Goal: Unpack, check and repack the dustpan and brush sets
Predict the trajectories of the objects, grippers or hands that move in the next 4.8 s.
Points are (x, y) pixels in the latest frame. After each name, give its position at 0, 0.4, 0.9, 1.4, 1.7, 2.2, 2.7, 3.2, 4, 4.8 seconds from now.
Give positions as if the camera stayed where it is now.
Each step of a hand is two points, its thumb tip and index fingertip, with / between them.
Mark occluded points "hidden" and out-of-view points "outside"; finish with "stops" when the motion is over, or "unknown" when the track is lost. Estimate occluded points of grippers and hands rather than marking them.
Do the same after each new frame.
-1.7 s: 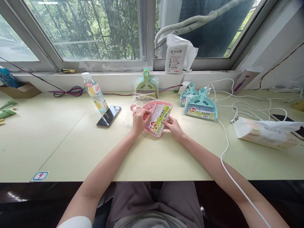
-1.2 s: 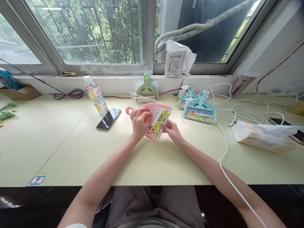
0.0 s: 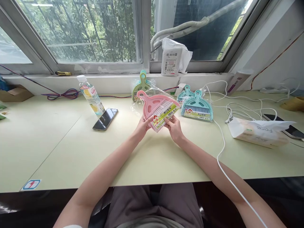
pink dustpan and brush set in clear wrap: (159, 110) (160, 110) (152, 121) stops
left hand: (155, 116)/(153, 110) (150, 114)/(146, 106) (152, 120)/(152, 119) (150, 119)/(153, 115) (149, 118)/(150, 119) (150, 119)/(154, 118) (150, 123)/(155, 112) (148, 125)/(157, 117) (156, 126)/(157, 116) (155, 125)/(156, 115)
right hand: (165, 117)/(166, 114) (164, 117)/(165, 114) (156, 125)/(156, 121) stops

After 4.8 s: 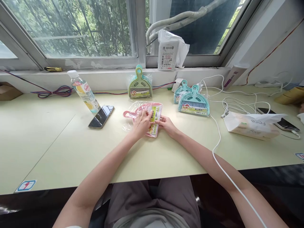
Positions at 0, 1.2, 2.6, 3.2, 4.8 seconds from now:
pink dustpan and brush set in clear wrap: (149, 118) (154, 109) (157, 107) stops
left hand: (152, 121)/(152, 112) (141, 108)/(144, 108) (155, 116)/(154, 112) (152, 118)/(151, 113) (150, 113)/(150, 116)
right hand: (154, 121)/(153, 117) (159, 114)/(160, 112) (162, 114)/(162, 111) (161, 114)/(161, 112) (163, 113)/(164, 110)

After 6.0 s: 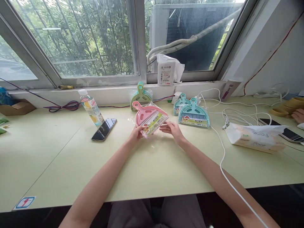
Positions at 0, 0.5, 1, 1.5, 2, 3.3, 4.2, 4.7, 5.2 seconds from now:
pink dustpan and brush set in clear wrap: (151, 118) (150, 121) (152, 122) (154, 122) (156, 122) (154, 118) (147, 108) (147, 106) (146, 103)
left hand: (146, 127)/(147, 123) (143, 127)/(146, 124) (146, 130)/(150, 126) (151, 134)/(155, 130) (153, 138)/(156, 130) (145, 126)/(144, 127) (135, 117)/(138, 116) (137, 114)/(138, 112) (135, 111)/(135, 111)
right hand: (166, 121)/(163, 124) (167, 123)/(164, 123) (167, 123)/(164, 122) (169, 121)/(167, 122) (170, 120)/(167, 120) (163, 125)/(166, 118) (159, 114)/(157, 110) (159, 111)/(157, 108) (156, 108)/(154, 106)

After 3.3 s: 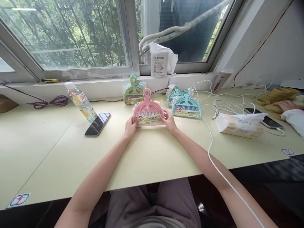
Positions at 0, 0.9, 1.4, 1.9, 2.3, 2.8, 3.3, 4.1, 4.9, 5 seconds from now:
pink dustpan and brush set in clear wrap: (148, 111) (141, 102) (141, 100) (139, 96) (136, 95) stops
left hand: (139, 120)/(138, 120) (129, 111)/(132, 110) (131, 108)/(132, 106) (128, 105)/(128, 105) (126, 104)/(125, 103) (124, 105)/(120, 100) (123, 105)/(121, 101) (124, 103)/(123, 102) stops
right hand: (157, 117)/(160, 111) (153, 107)/(151, 103) (153, 104)/(150, 101) (150, 102)/(148, 100) (146, 101)/(148, 102) (145, 99)/(146, 100) (145, 99)/(146, 102) (143, 104)/(146, 101) (145, 102)/(146, 103) (146, 102)/(146, 103)

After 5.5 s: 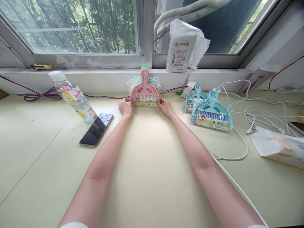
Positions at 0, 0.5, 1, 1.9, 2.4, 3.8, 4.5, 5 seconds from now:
teal dustpan and brush set: (212, 115) (212, 115) (212, 115) (212, 115) (212, 115) (210, 115) (205, 116) (205, 117)
clear plastic bag: (212, 116) (212, 116) (212, 116) (212, 116) (212, 116) (210, 115) (205, 116) (205, 118)
left hand: (131, 102)/(130, 101) (131, 100)/(130, 100) (136, 102)/(130, 99) (131, 101)/(131, 100) (132, 102)/(130, 98) (146, 125)/(151, 126) (148, 127)/(152, 127) (151, 128)/(155, 129)
right hand: (156, 102)/(157, 103) (157, 102)/(158, 98) (158, 102)/(160, 95) (158, 102)/(161, 95) (158, 102)/(162, 95) (216, 120)/(220, 114) (224, 119)/(226, 117) (226, 118)/(225, 115)

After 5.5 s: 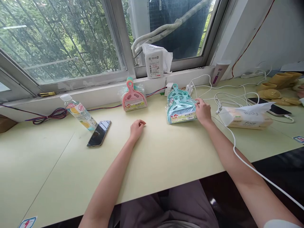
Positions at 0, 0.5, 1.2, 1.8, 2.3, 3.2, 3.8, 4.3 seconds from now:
teal dustpan and brush set: (181, 111) (165, 124) (146, 119) (156, 120) (160, 117) (158, 128) (166, 111) (160, 115)
clear plastic bag: (181, 111) (165, 124) (146, 119) (154, 120) (157, 117) (148, 129) (107, 119) (112, 127)
left hand: (142, 124)/(146, 125) (148, 122)/(150, 126) (139, 120)/(138, 118) (151, 132)/(151, 127) (149, 127)/(152, 125) (141, 120)/(142, 121) (97, 125)/(91, 121) (140, 118)/(137, 114)
right hand: (196, 104)/(194, 100) (175, 110)/(175, 107) (161, 125)/(159, 128) (167, 117)/(168, 112) (167, 117)/(166, 113) (163, 125)/(161, 121) (173, 110)/(173, 108) (168, 116)/(167, 113)

